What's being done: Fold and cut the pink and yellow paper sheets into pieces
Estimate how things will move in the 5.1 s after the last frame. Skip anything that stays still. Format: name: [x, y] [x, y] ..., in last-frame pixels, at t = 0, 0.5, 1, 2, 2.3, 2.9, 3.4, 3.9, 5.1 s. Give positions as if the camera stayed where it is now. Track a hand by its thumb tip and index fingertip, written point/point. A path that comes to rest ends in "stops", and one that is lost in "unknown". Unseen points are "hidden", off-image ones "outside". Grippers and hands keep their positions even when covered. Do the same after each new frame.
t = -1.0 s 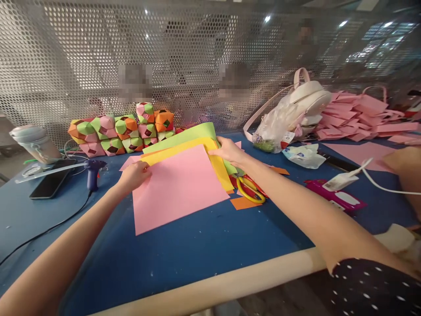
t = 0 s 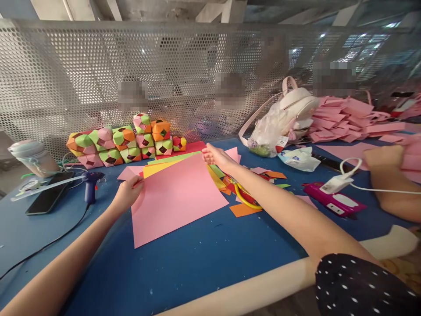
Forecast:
large pink paper sheet: [174, 195] [185, 198] [186, 197] [181, 193] [181, 193] [192, 203] [188, 202] [185, 160] [123, 157]
yellow-handled scissors: [245, 196] [245, 196] [245, 196] [253, 190] [255, 185] [253, 188] stops
left hand: [144, 183]/[145, 186] [153, 187]/[153, 190] [154, 188]/[152, 192] [147, 181]/[148, 182] [149, 181]/[149, 181] [161, 188]/[162, 193] [155, 189]/[154, 182] [140, 174]/[138, 170] [105, 143]/[106, 142]
right hand: [203, 148]/[200, 154] [206, 164]/[207, 163] [207, 151]/[209, 157] [233, 187]/[239, 191] [232, 181]/[228, 181] [196, 169]/[189, 165] [184, 170]/[185, 173] [196, 141]/[197, 141] [190, 246]/[183, 246]

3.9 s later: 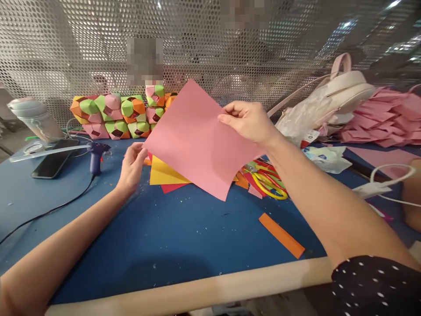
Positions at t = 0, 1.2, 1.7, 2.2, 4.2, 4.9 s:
large pink paper sheet: [201, 140] [134, 129] [136, 128] [139, 127] [201, 200] [192, 191]
stack of yellow, orange, green and red sheets: [170, 174] [170, 174] [170, 174] [170, 174] [194, 150] [187, 155]
left hand: [148, 150]/[145, 146] [112, 104]/[113, 105] unknown
right hand: [218, 119]/[219, 120] [196, 230]/[186, 228] [200, 213]/[198, 192] [127, 267]/[126, 222] [208, 182]/[197, 164] [228, 183]/[218, 172]

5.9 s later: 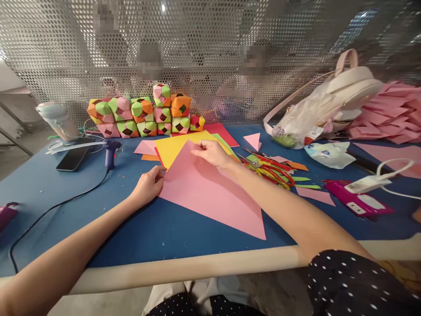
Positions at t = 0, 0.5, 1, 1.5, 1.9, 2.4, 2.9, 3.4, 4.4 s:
large pink paper sheet: [207, 189] [223, 214] [225, 214] [232, 214] stops
left hand: [162, 181]/[167, 173] [155, 172]/[154, 177] [166, 170]/[163, 172] [200, 182]/[194, 188] [212, 188]/[201, 195] [207, 198]/[198, 201] [209, 208]/[199, 209] [207, 203]/[197, 206] [206, 209]/[197, 210]
right hand: [191, 153]/[193, 153] [206, 163]/[212, 168] [208, 161]/[208, 157] [202, 185]/[197, 187] [206, 185]/[206, 192] [207, 194]/[209, 201] [205, 202]/[208, 209] [207, 201]/[206, 209] [199, 200]/[198, 207]

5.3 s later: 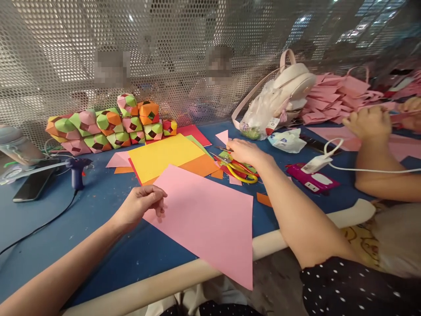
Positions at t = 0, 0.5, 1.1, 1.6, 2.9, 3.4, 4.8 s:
stack of yellow, orange, green and red sheets: [166, 156] [166, 156] [166, 156] [166, 156] [166, 156] [166, 156] [174, 161]
left hand: [163, 195]/[163, 200] [167, 181]/[169, 181] [170, 193]/[172, 197] [171, 196]/[170, 204] [133, 172]/[131, 179] [117, 180]/[112, 169] [170, 313]/[174, 255]
right hand: [231, 149]/[227, 151] [182, 170]/[180, 172] [168, 189]/[171, 195] [167, 202]/[174, 208] [197, 155]/[210, 160] [243, 124]/[231, 131] [155, 190]/[155, 174]

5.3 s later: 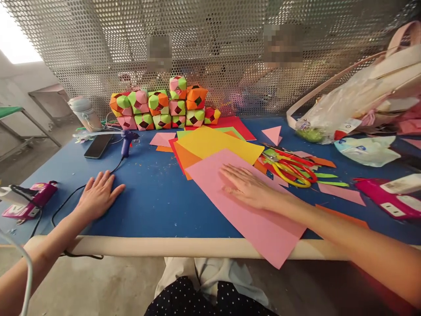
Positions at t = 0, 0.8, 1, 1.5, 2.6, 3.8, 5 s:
large pink paper sheet: [242, 200] [224, 182] [219, 174] [209, 177] [220, 184] stops
left hand: [125, 187]/[119, 177] [188, 176]/[188, 165] [181, 169]/[181, 160] [179, 164]/[180, 149] [172, 174]/[173, 177] [166, 176]/[168, 178] [164, 166]/[167, 170]
right hand: [222, 190]/[217, 172] [213, 191]/[199, 174] [204, 170]/[196, 163] [192, 157]/[183, 151] [210, 184]/[205, 180] [216, 183]/[206, 180] [218, 192]/[208, 192]

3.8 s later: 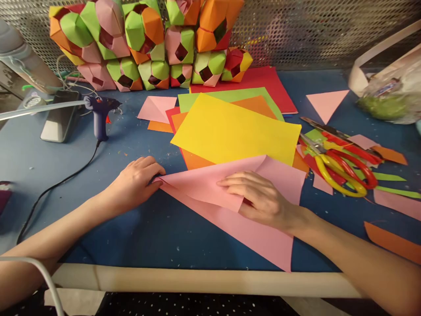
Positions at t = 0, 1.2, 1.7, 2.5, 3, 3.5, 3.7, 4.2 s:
large pink paper sheet: [240, 200] [239, 196] [240, 195] [239, 192] [239, 191] [240, 192] [239, 196] [245, 197]
left hand: [161, 178]/[163, 178] [156, 162]/[161, 166] [157, 161]/[162, 164] [157, 159]/[163, 161] [157, 159]/[162, 160] [157, 160]/[161, 162] [152, 159]/[157, 158] [170, 168]/[165, 166]
right hand: [235, 194]/[222, 195] [234, 202]/[220, 204] [235, 209]/[225, 209] [238, 215]/[231, 214] [237, 215]/[232, 214] [244, 217]/[230, 215] [244, 217]/[229, 217] [245, 221]/[225, 220]

